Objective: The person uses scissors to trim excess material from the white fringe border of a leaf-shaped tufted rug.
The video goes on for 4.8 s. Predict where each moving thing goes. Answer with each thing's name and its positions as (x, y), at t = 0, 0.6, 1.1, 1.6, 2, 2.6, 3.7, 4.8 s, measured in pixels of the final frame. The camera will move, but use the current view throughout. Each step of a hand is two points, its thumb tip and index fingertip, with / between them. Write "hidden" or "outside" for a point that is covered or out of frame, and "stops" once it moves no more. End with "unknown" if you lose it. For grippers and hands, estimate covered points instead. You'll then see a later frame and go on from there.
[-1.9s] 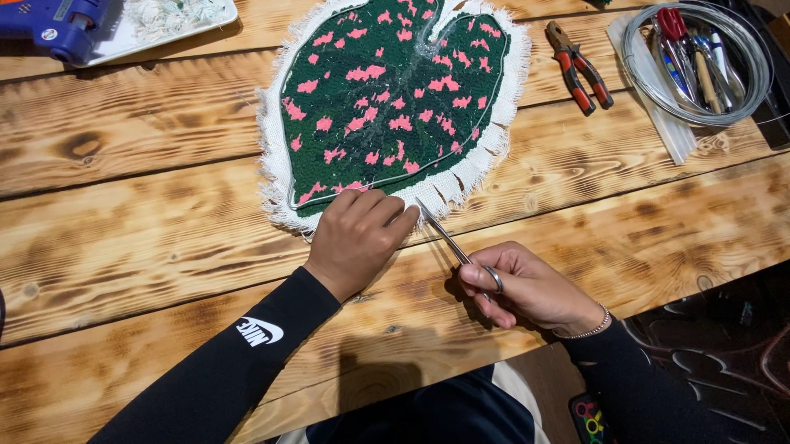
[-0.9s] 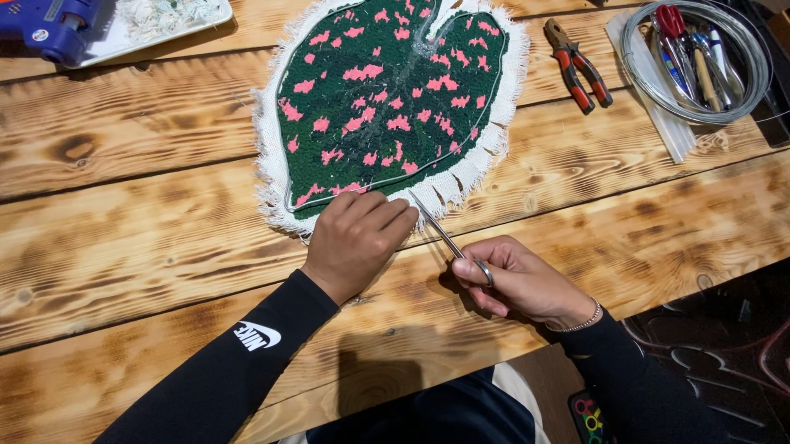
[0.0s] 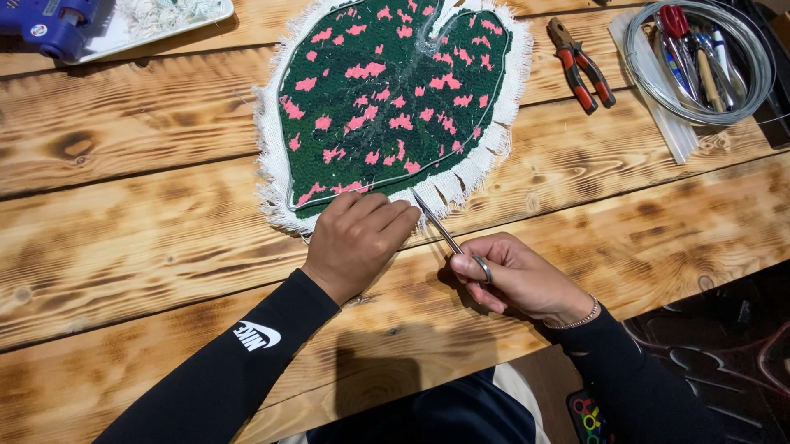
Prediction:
silver metal scissors: (449, 241) (449, 241) (461, 244) (479, 252) (477, 270) (466, 267) (457, 258) (458, 252)
left hand: (404, 223)/(411, 211) (403, 222)/(410, 210) (403, 222)/(398, 194) (412, 219)/(415, 217) (406, 231)/(409, 221) (408, 225)/(414, 213) stops
right hand: (456, 257)/(466, 286) (455, 261)/(468, 286) (471, 260)/(481, 292) (493, 268)/(501, 302) (492, 284)/(499, 317) (476, 286)/(492, 317) (462, 279)/(472, 305) (462, 271)/(471, 295)

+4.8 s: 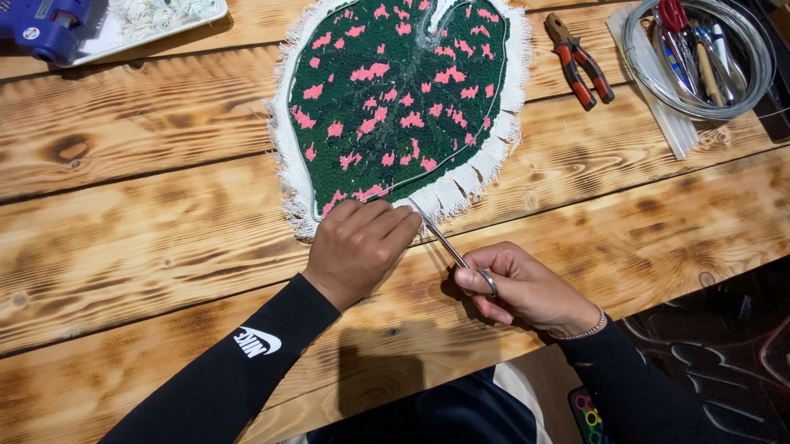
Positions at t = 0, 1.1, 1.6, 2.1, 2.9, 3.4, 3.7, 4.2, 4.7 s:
silver metal scissors: (454, 253) (451, 257) (464, 257) (454, 283) (437, 277) (436, 277) (435, 272) stops
left hand: (403, 230)/(414, 217) (402, 229)/(411, 216) (383, 225)/(387, 217) (384, 238)/(383, 235) (386, 241)/(393, 231) stops
right hand: (459, 272)/(468, 297) (453, 277)/(460, 299) (478, 281)/(493, 312) (472, 303)/(480, 334) (442, 295)/(459, 328) (440, 303)/(457, 330) (442, 294)/(460, 322) (440, 297)/(447, 319) (442, 289)/(453, 316)

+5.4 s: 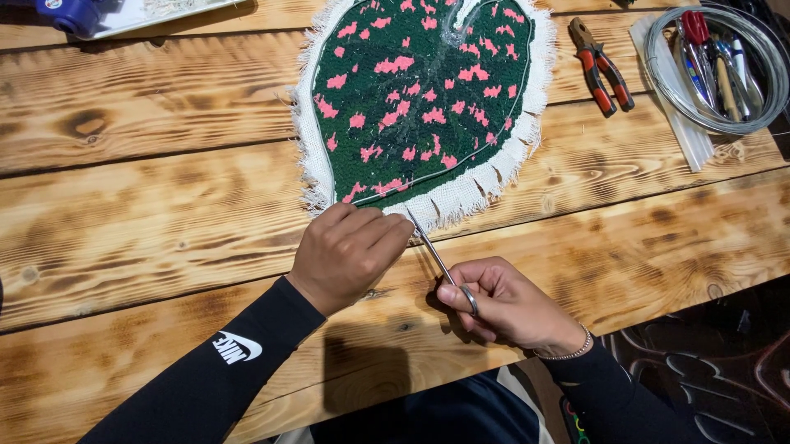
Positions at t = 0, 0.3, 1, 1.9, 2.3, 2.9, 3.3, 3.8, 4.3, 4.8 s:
silver metal scissors: (441, 264) (442, 260) (442, 259) (458, 272) (438, 287) (435, 288) (435, 288) (424, 283) stops
left hand: (399, 236)/(402, 226) (397, 236)/(401, 226) (399, 237)/(401, 226) (374, 228)/(377, 217) (370, 235)/(370, 233) stops
right hand: (443, 289)/(456, 313) (451, 285)/(463, 313) (451, 285)/(465, 311) (469, 292)/(477, 322) (451, 307)/(461, 341) (445, 304)/(455, 341) (446, 305)/(456, 341) (428, 296)/(438, 332) (424, 292)/(434, 328) (420, 302)/(431, 332)

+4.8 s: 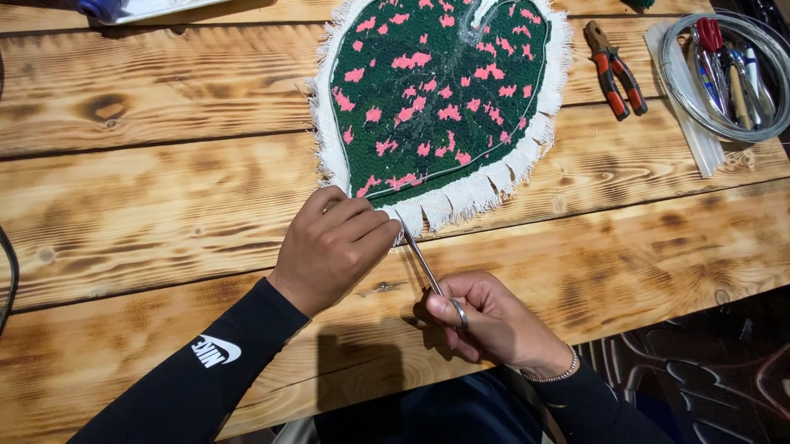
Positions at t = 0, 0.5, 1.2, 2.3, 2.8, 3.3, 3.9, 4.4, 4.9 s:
silver metal scissors: (431, 277) (430, 274) (430, 270) (429, 269) (445, 277) (575, 136) (524, 100) (531, 82) (486, 227)
green and pink leaf-shaped rug with white fringe: (438, 97) (439, 96) (438, 99) (440, 101) (440, 100) (434, 123) (421, 131) (413, 80) (430, 36)
left hand: (389, 234)/(390, 227) (390, 236)/(391, 230) (390, 239)/(389, 232) (390, 240)/(385, 234) (391, 250)/(382, 229) (336, 157)/(318, 135) (360, 168)/(358, 160) (361, 137)/(326, 113) (407, 180)/(417, 172)
right hand: (432, 298)/(441, 328) (430, 292)/(429, 324) (433, 289)/(438, 319) (434, 288)/(447, 322) (457, 294)/(459, 326) (551, 157)/(541, 169) (506, 116)/(507, 135) (511, 113)/(520, 127) (499, 245)/(510, 278)

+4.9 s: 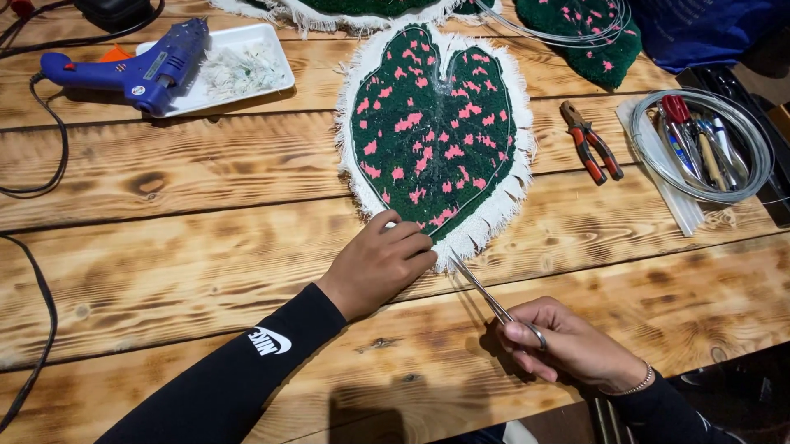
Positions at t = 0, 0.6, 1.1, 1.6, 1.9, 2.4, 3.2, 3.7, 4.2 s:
silver metal scissors: (495, 306) (494, 308) (486, 303) (479, 299) stops
right hand: (509, 326)/(523, 358) (512, 327)/(514, 358) (501, 319)/(505, 353) (486, 318)/(504, 349) (484, 322)/(499, 351) (488, 316)/(503, 344) (487, 317)/(503, 346) stops

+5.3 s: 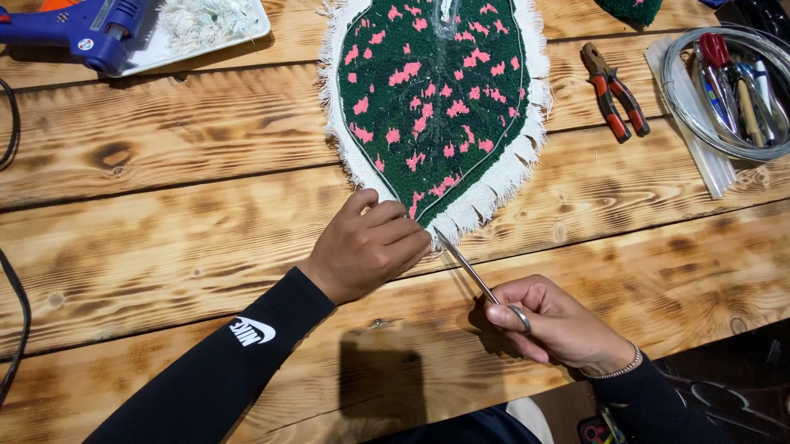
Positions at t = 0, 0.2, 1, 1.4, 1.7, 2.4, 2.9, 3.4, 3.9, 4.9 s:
silver metal scissors: (481, 284) (494, 286) (482, 307) (489, 307) (483, 307) (480, 308) (477, 310) stops
left hand: (424, 249)/(419, 238) (405, 243)/(401, 234) (410, 255)/(421, 242) (419, 251)/(430, 238) (416, 256)/(427, 243) (419, 253)/(423, 244) (424, 254)/(421, 246) stops
right hand: (491, 306)/(505, 335) (510, 305)/(514, 335) (490, 328)/(505, 362) (501, 329)/(513, 364) (492, 330)/(505, 362) (489, 334)/(497, 365) (483, 332)/(492, 364) (476, 332)/(487, 364) (472, 330)/(486, 365) (479, 334)/(491, 367)

